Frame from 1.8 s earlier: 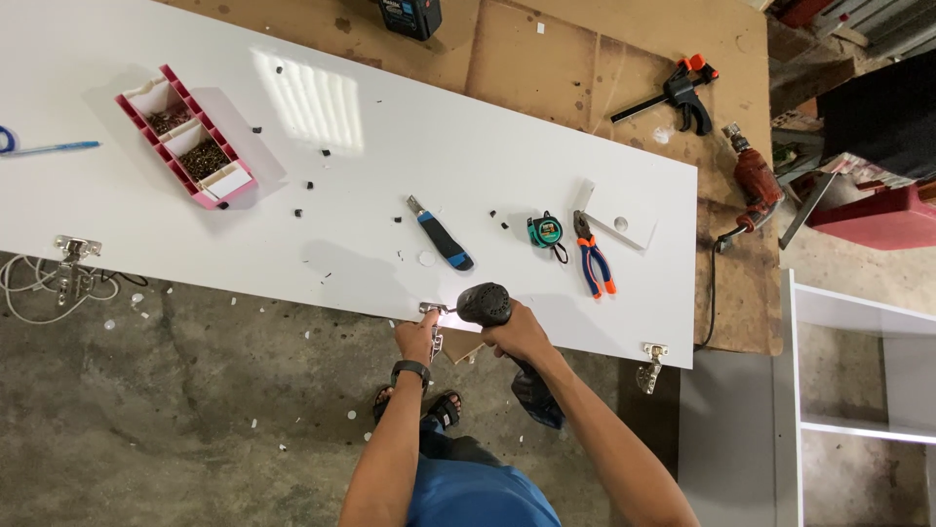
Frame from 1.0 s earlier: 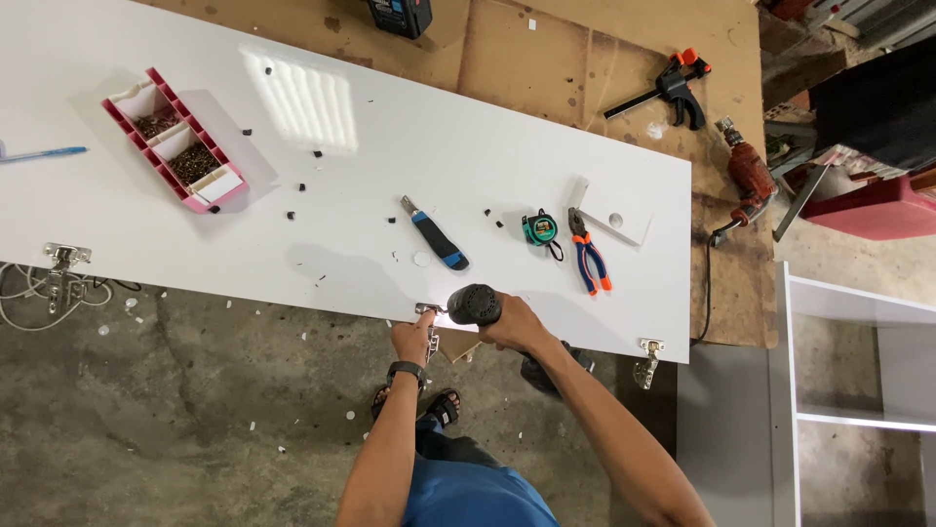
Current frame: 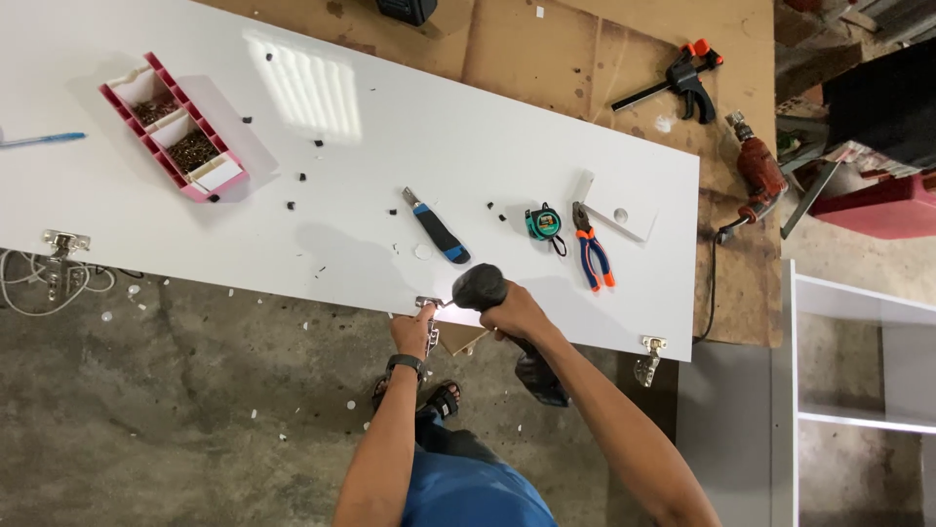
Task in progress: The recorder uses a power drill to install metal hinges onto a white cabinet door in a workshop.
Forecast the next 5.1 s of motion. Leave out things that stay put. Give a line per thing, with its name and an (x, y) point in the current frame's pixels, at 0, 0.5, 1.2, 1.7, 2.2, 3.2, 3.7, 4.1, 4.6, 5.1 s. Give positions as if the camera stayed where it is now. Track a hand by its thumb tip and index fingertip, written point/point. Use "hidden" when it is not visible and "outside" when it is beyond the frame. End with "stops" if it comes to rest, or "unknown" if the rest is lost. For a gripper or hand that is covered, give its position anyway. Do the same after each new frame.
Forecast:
black cordless drill: (488, 300) (489, 302) (467, 305) (467, 305) (467, 306) (470, 306) (470, 309) (468, 306) (506, 339) (486, 399)
left hand: (431, 306)/(428, 324) (430, 304)/(422, 329) (430, 307)/(426, 327) (431, 309)/(429, 327) (431, 308)/(426, 330) (431, 306)/(424, 331) (433, 306)/(431, 314) (409, 308)/(406, 331) (357, 330)/(368, 320) (396, 313)/(404, 320)
right hand: (486, 320)/(488, 307) (484, 323)/(486, 308) (476, 327)/(463, 284) (479, 328)/(459, 285) (479, 329)/(456, 287) (481, 332)/(459, 288) (482, 333)/(460, 289) (479, 333)/(461, 289) (488, 364)/(482, 336) (468, 419)/(464, 393)

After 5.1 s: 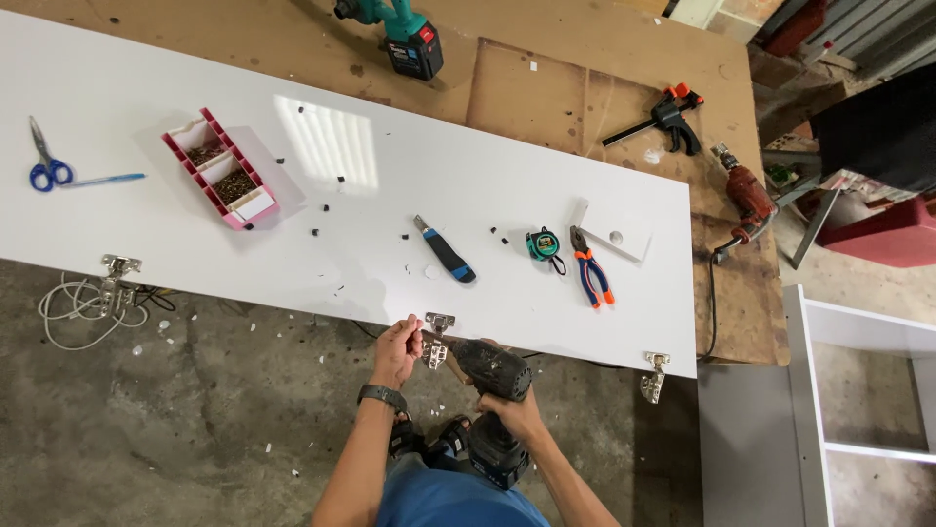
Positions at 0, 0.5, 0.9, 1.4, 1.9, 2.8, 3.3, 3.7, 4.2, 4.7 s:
black cordless drill: (496, 384) (489, 385) (487, 382) (482, 354) (476, 327) (449, 305) (443, 307) (446, 301) (447, 300) (441, 308)
left hand: (412, 318)/(419, 326) (412, 321)/(419, 333) (414, 321)/(419, 331) (432, 324)/(439, 324) (435, 320)/(442, 319) (413, 313)/(408, 341) stops
right hand: (479, 403)/(475, 379) (473, 404)/(467, 381) (472, 398)/(468, 373) (465, 368)/(465, 357) (466, 343)/(466, 335) (459, 326)/(444, 290) (458, 325)/(433, 288) (458, 324)/(440, 289) (459, 323)/(449, 296) (456, 328)/(432, 291)

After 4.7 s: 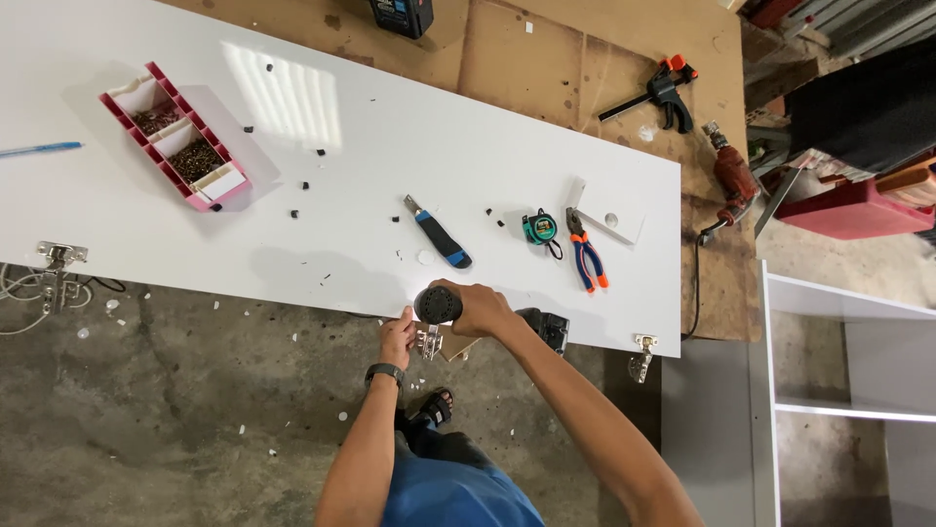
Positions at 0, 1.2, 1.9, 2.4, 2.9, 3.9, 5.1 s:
black cordless drill: (442, 307) (665, 426) (731, 409) (748, 367) (737, 350) (724, 332) (704, 327)
left hand: (409, 307)/(401, 336) (560, 334)/(563, 340) (623, 323)/(632, 336) (628, 331)/(628, 346) (633, 332)/(638, 351) (639, 332)/(643, 351) (628, 333)/(631, 355)
right hand: (459, 329)/(432, 289) (654, 445)/(644, 408) (716, 418)/(716, 380) (736, 376)/(731, 367) (728, 364)/(728, 364) (728, 353)/(726, 346) (722, 349)/(704, 326)

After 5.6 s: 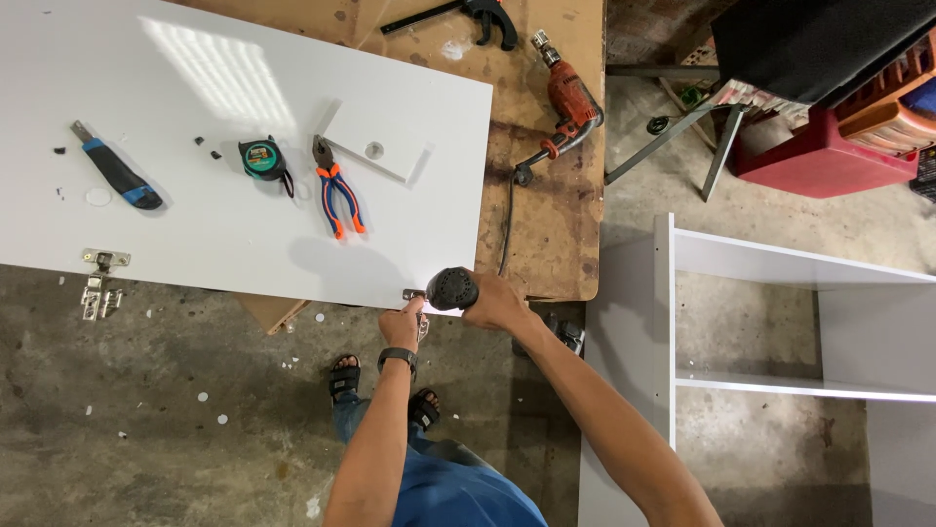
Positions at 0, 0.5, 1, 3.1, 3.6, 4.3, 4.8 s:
black cordless drill: (456, 291) (452, 290) (452, 289) hidden hidden (218, 225) (202, 279)
left hand: (418, 298)/(408, 324) (420, 295)/(416, 315) (421, 296)/(422, 312) outside outside outside (156, 137)/(175, 142)

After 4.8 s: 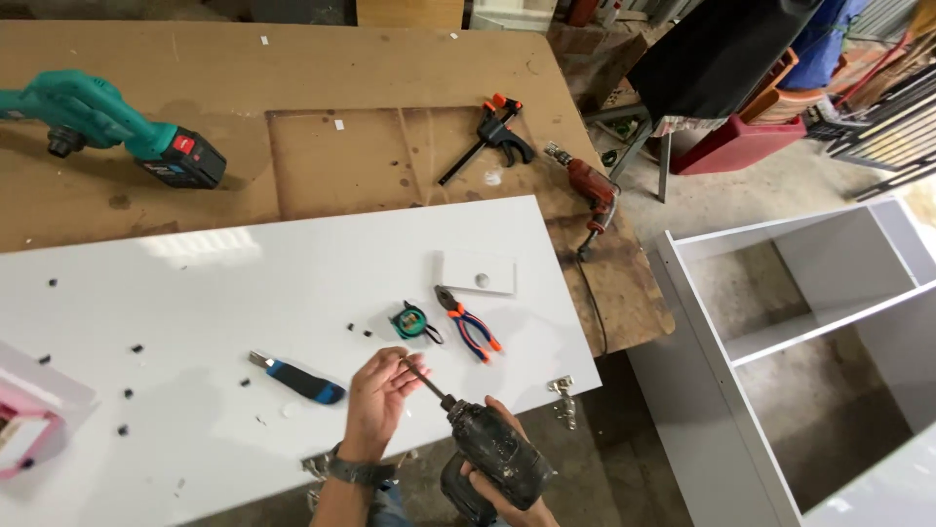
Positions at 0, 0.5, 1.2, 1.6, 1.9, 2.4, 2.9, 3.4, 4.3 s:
black cordless drill: (494, 454) (657, 510) (651, 447) (629, 407) (616, 382) (591, 376) stops
left hand: (389, 355)/(401, 352) (535, 414)/(548, 419) (568, 394)/(570, 388) (559, 382)/(562, 381) (550, 392)/(547, 397) (537, 395)/(540, 406) (550, 393)/(539, 395) (552, 395)/(547, 396) (527, 392)/(528, 385)
right hand: (471, 472)/(495, 400) outside/(642, 456) (639, 460)/(631, 428) (619, 420)/(612, 407) (615, 402)/(612, 392) (606, 395)/(598, 374) (609, 397)/(588, 365) (610, 399)/(587, 366) (596, 405)/(574, 358)

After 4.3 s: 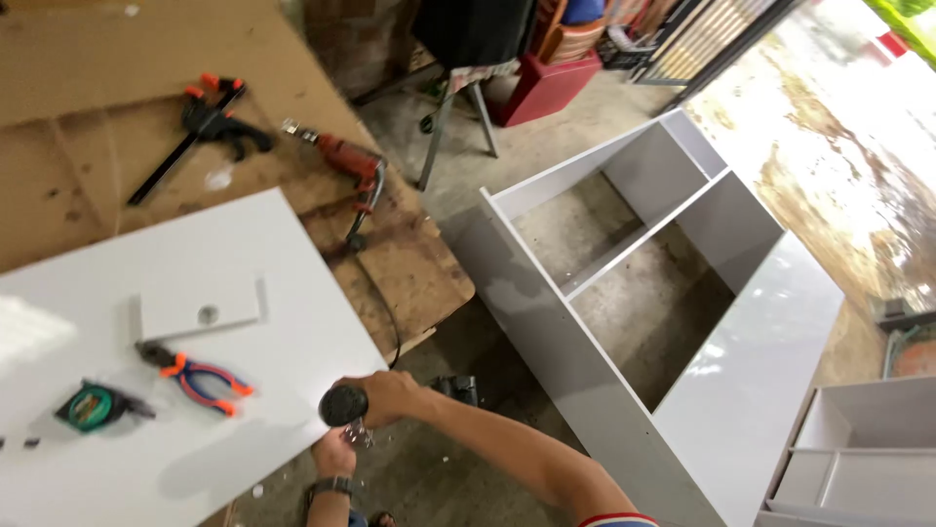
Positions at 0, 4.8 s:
orange and blue pliers: (190, 373) (304, 317)
left hand: (341, 420)/(345, 410) outside
right hand: (356, 438)/(334, 388) (311, 352)/(324, 302)

